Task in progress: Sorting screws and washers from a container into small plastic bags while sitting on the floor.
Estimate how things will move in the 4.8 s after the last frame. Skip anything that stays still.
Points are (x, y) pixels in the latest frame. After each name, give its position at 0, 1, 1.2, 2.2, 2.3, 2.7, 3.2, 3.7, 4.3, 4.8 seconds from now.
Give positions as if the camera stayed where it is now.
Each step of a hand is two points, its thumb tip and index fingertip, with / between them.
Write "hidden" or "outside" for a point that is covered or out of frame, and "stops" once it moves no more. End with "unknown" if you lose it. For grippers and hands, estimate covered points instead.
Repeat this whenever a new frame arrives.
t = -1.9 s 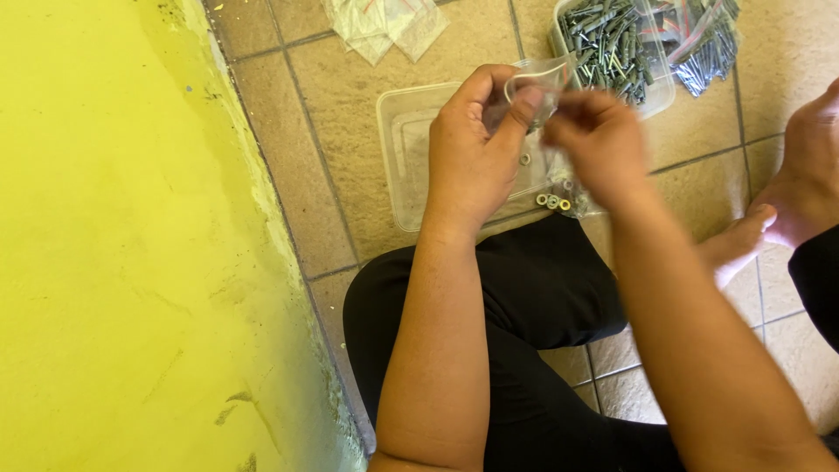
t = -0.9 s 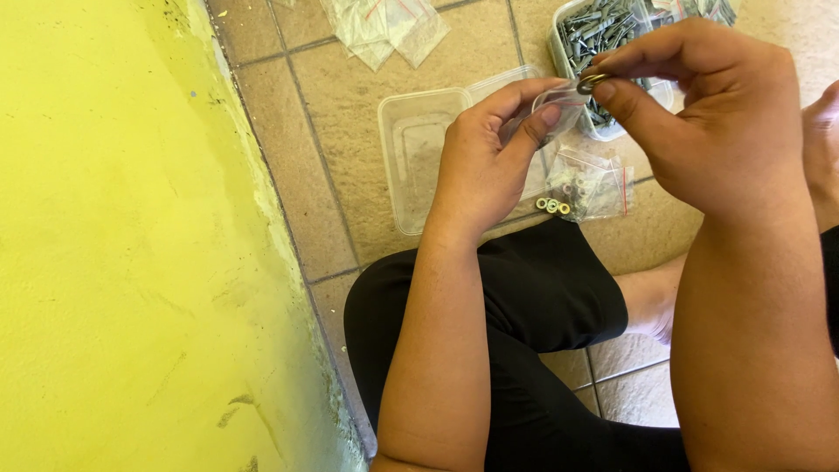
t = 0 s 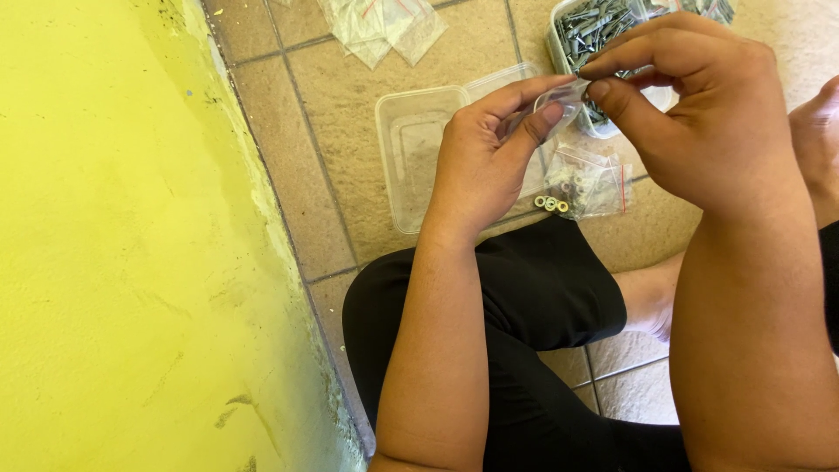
small clear zip bag: (557, 105) (532, 83) (534, 81) (535, 81) (535, 81) (540, 81) stops
left hand: (563, 112)/(569, 84) (540, 97)/(539, 74) (541, 94)/(539, 71) (542, 90)/(545, 69) (542, 90)/(545, 71) (545, 93)/(548, 72) stops
right hand: (597, 93)/(597, 69) (541, 133)/(541, 93) (520, 162)/(517, 131) (537, 163)/(539, 147) (545, 173)/(542, 151) (533, 171)/(539, 160) (536, 173)/(543, 166) (527, 177)/(534, 170) (536, 152)/(537, 152) (538, 158)/(537, 149)

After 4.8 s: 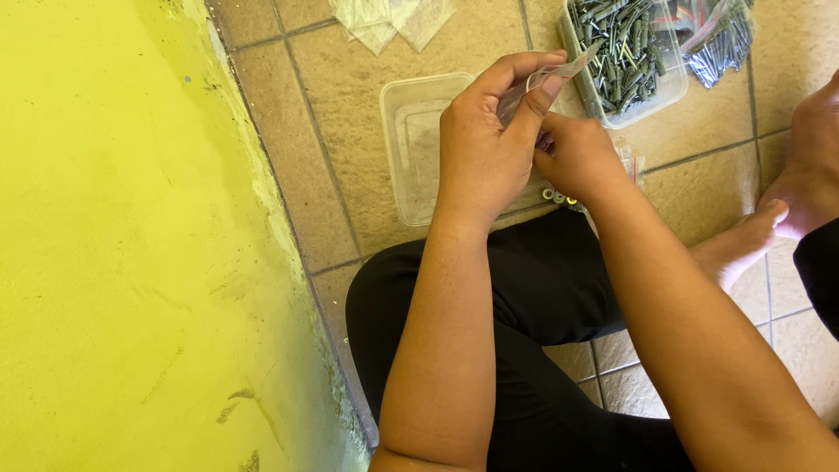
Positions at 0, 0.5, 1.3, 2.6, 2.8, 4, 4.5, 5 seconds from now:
small clear zip bag: (552, 75) (553, 74) (552, 76) (553, 77) (550, 76) (535, 71) (545, 72) (549, 75)
left hand: (557, 87)/(561, 65) (560, 85)/(561, 63) (558, 86)/(561, 63) (561, 87)/(562, 65) (557, 88)/(559, 68) (545, 81)/(544, 76) (558, 83)/(549, 79) (559, 85)/(552, 80)
right hand: (541, 153)/(539, 144) (527, 158)/(528, 157) (523, 156)/(532, 160) (516, 156)/(523, 155) (526, 159)/(528, 158) (553, 112)/(560, 97) (504, 149)/(505, 140) (502, 154)/(507, 144)

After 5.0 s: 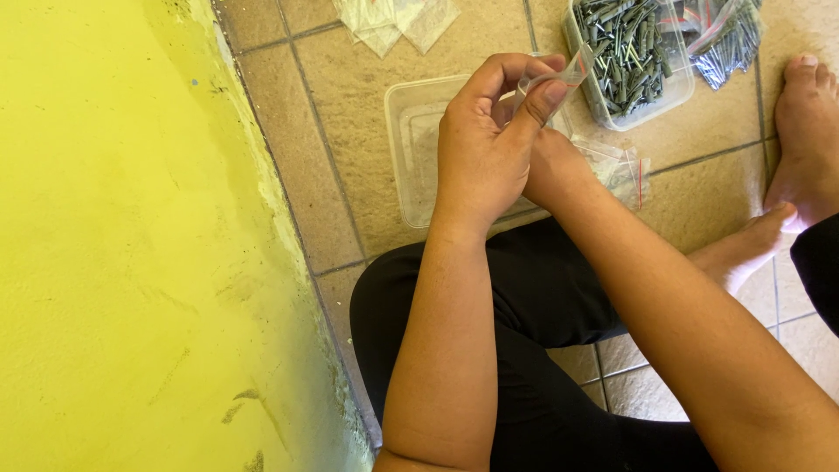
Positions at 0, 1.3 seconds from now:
right hand: (506, 156)/(510, 146) (531, 156)/(542, 149)

